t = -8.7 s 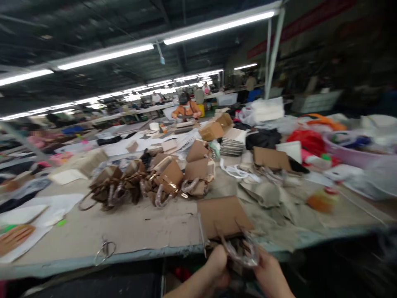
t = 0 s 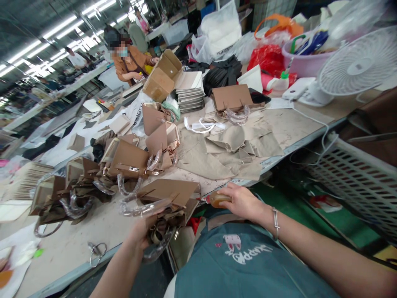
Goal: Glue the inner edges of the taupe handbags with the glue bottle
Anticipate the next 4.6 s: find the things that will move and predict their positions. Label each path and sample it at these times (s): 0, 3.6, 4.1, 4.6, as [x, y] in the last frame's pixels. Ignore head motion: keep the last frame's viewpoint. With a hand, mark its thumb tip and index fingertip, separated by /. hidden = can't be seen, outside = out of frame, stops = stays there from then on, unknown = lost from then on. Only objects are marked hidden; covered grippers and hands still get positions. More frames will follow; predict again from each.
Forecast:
taupe handbag with wrapped handles: [167, 203] hidden hidden [180, 180]
right hand: [221, 203]/[217, 198] [229, 207]/[220, 201] [232, 199]/[225, 193] [231, 196]/[224, 191]

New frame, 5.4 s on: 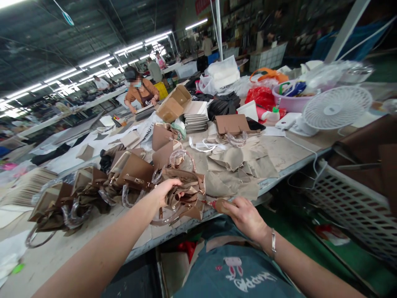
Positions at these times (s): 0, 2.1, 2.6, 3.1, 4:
amber glue bottle with red nozzle: [222, 206] hidden [267, 163] stops

